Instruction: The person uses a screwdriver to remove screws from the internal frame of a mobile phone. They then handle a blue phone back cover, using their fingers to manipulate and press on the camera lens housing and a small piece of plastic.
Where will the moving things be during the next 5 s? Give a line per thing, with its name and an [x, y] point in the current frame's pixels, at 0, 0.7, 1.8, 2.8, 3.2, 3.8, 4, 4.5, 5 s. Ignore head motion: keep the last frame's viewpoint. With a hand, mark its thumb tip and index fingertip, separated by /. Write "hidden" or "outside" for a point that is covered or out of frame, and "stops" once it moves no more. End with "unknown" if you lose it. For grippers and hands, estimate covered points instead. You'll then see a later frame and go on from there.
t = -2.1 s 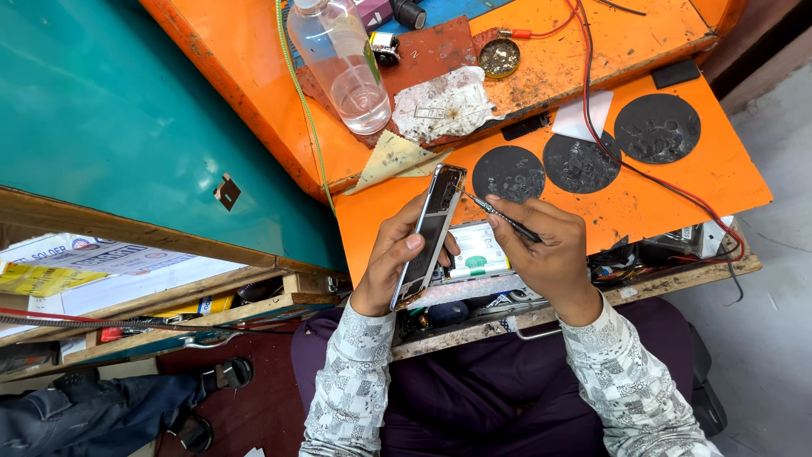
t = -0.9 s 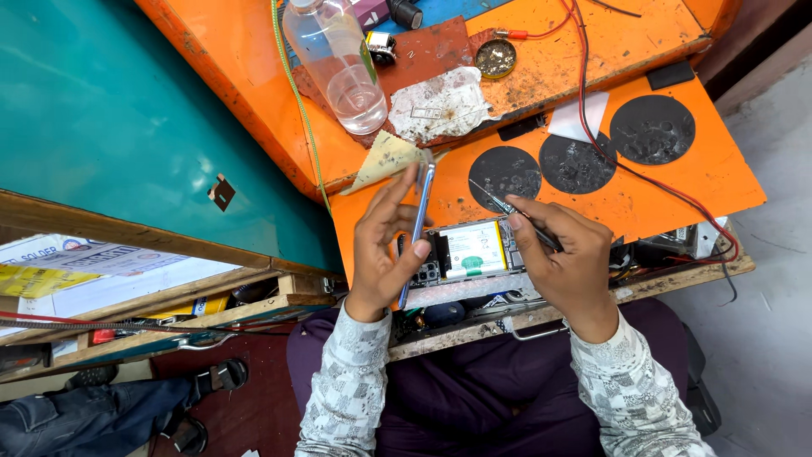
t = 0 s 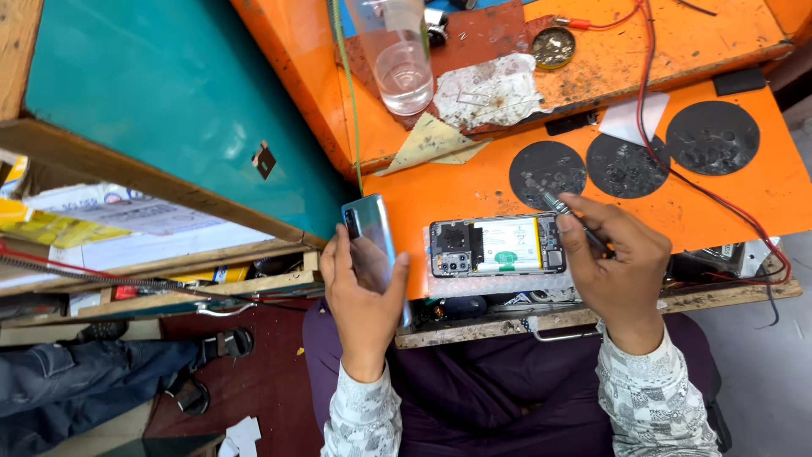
blue phone back cover: [374, 254] [374, 244] [338, 253] [359, 255] [390, 223] [416, 183] [410, 179] [430, 171] [438, 175]
small metal screwdriver: [574, 221] [584, 177] [603, 182] [587, 60] [581, 12] stops
left hand: [405, 257]/[337, 224] [415, 255]/[334, 217] [314, 268]/[346, 221] [345, 267]/[373, 214] [406, 228]/[382, 161] [409, 167]/[411, 146] [401, 166]/[404, 149] [423, 169]/[426, 153] [430, 174]/[438, 152]
right hand: [564, 215]/[571, 198] [599, 195]/[602, 180] [635, 200]/[631, 188] [612, 41]/[608, 23] [629, 32]/[627, 19] [578, 137]/[590, 132] [584, 150]/[595, 146] [597, 127]/[599, 119] [598, 120]/[603, 114]

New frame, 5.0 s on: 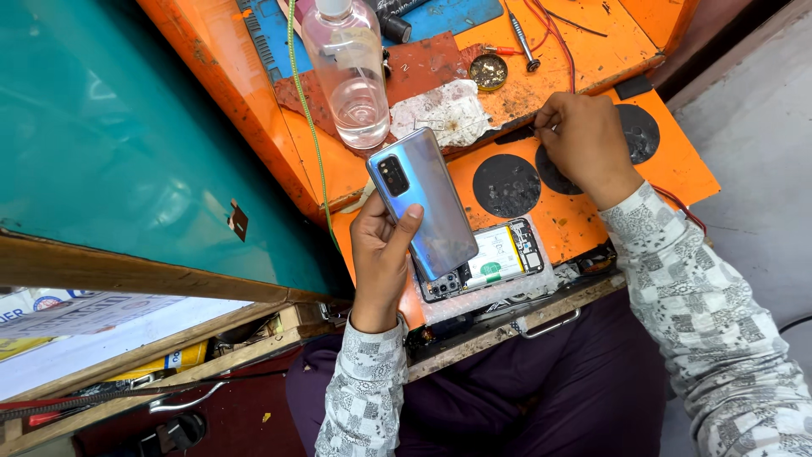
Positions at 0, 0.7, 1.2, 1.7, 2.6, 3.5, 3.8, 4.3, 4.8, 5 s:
blue phone back cover: [422, 206] [424, 203] [427, 205] [460, 221] [360, 256] [406, 245] [452, 238] [457, 229] [444, 212] [441, 212]
opened phone with bubble wrap sheet: [485, 259] [485, 259] [485, 259] [485, 259] [485, 259] [507, 69] [477, 68] [478, 59] stops
small thin metal blade: hidden [520, 160] [511, 155] hidden hidden hidden hidden hidden [456, 175] [452, 164]
left hand: [416, 207]/[416, 183] [416, 205]/[416, 182] [402, 204]/[412, 179] [440, 214]/[448, 186] [330, 249]/[322, 211] [377, 231]/[377, 198] [430, 215]/[435, 189] [438, 209]/[442, 191] [421, 205]/[423, 182] [416, 203]/[418, 179]
right hand: [538, 129]/[541, 123] [537, 170]/[542, 160] [519, 161]/[520, 145] [532, 212]/[534, 198] [495, 307]/[490, 226] [538, 98]/[537, 62] [497, 99]/[500, 47] [509, 171]/[511, 151] [470, 185]/[464, 166] [462, 178]/[457, 149]

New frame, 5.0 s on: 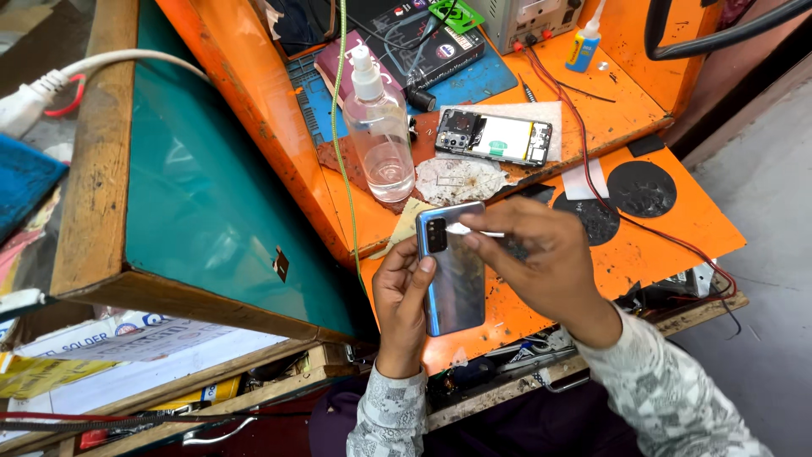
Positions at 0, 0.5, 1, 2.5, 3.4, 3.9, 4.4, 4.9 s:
blue phone back cover: [453, 269] [439, 261] [430, 259] [436, 265] [441, 268] stops
small thin metal blade: [461, 230] [433, 207] [423, 215] [431, 225] [437, 224] [452, 206] [440, 218] [433, 226]
left hand: [430, 261]/[433, 239] [413, 251]/[417, 232] [405, 251]/[409, 236] [414, 255]/[419, 239] stops
right hand: [469, 242]/[465, 218] [434, 214]/[455, 205] [428, 219]/[436, 207] [444, 227]/[440, 221] [448, 231]/[447, 226] [463, 211]/[457, 199] [452, 229]/[449, 213] [445, 227]/[441, 220]

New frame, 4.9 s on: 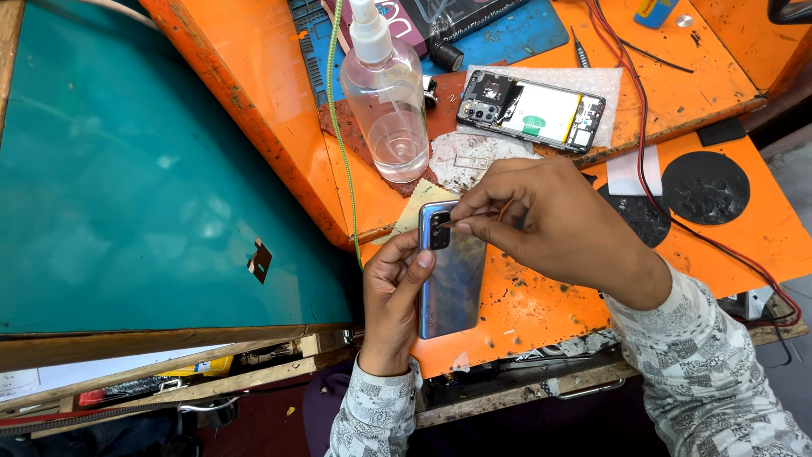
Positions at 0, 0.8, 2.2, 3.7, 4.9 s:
blue phone back cover: [452, 270] [454, 269] [451, 277] [453, 285] [460, 298]
right hand: [466, 226]/[461, 216] [457, 232]/[458, 223] [457, 240]/[487, 230] [465, 240]/[477, 220] [453, 251]/[463, 233]

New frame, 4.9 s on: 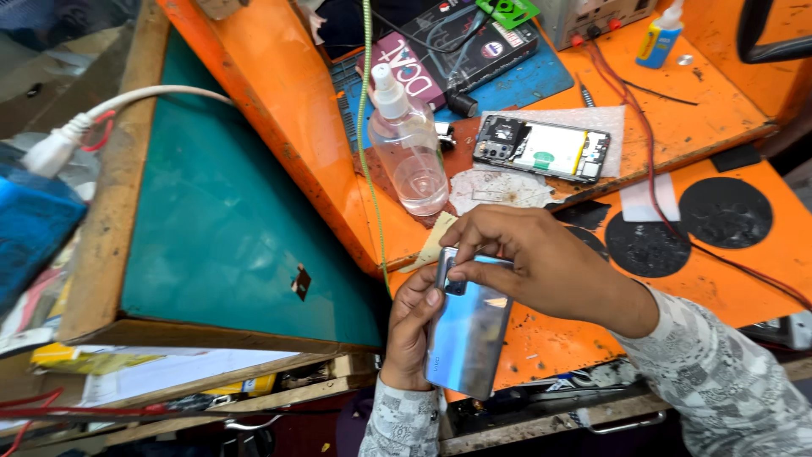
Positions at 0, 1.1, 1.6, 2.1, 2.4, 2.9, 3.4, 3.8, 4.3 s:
blue phone back cover: [469, 324] [387, 324] [385, 336] [380, 339] [378, 336] [378, 333] [378, 328] stops
small thin metal blade: hidden [483, 196] [466, 246] [449, 293] [440, 304] [437, 297] [435, 297] [432, 295] [433, 290]
left hand: [437, 289]/[452, 271] [406, 319]/[419, 271] [419, 332]/[422, 280] [419, 333]/[414, 281] [412, 336]/[414, 282] [410, 330]/[407, 280] [408, 331]/[407, 279] [408, 329]/[405, 275] [407, 328]/[406, 272]
right hand: [458, 277]/[466, 262] [495, 199]/[498, 182] [469, 285]/[456, 279] [459, 313]/[481, 305] [456, 327]/[467, 322] [471, 332]/[464, 315] [469, 328]/[463, 314] [441, 315]/[456, 313] [470, 330]/[464, 313]

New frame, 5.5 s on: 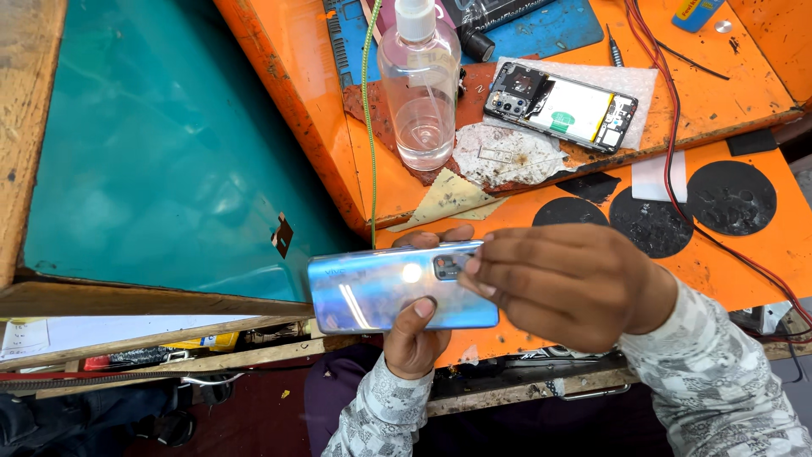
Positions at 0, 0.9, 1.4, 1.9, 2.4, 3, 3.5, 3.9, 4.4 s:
blue phone back cover: [402, 287] [398, 277] [404, 266] [404, 259] [398, 256] [402, 255] [404, 254] [397, 258] [395, 254]
small thin metal blade: [463, 263] [495, 237] [519, 227] [520, 237] [504, 229] [506, 230] [500, 225] [495, 221] [492, 224]
left hand: [429, 303]/[433, 238] [433, 290]/[444, 265] [443, 274]/[422, 231] [441, 268]/[415, 223] [437, 261]/[411, 217] [444, 264]/[413, 218] [446, 261]/[419, 218] [441, 258]/[411, 217] [440, 258]/[409, 217]
right hand: [502, 298]/[490, 273] [495, 248]/[515, 240] [496, 252]/[530, 245] [494, 258]/[528, 249] [482, 246]/[512, 244] [481, 245]/[523, 239] [477, 248]/[510, 240] [474, 240]/[497, 229] [471, 243]/[497, 233]

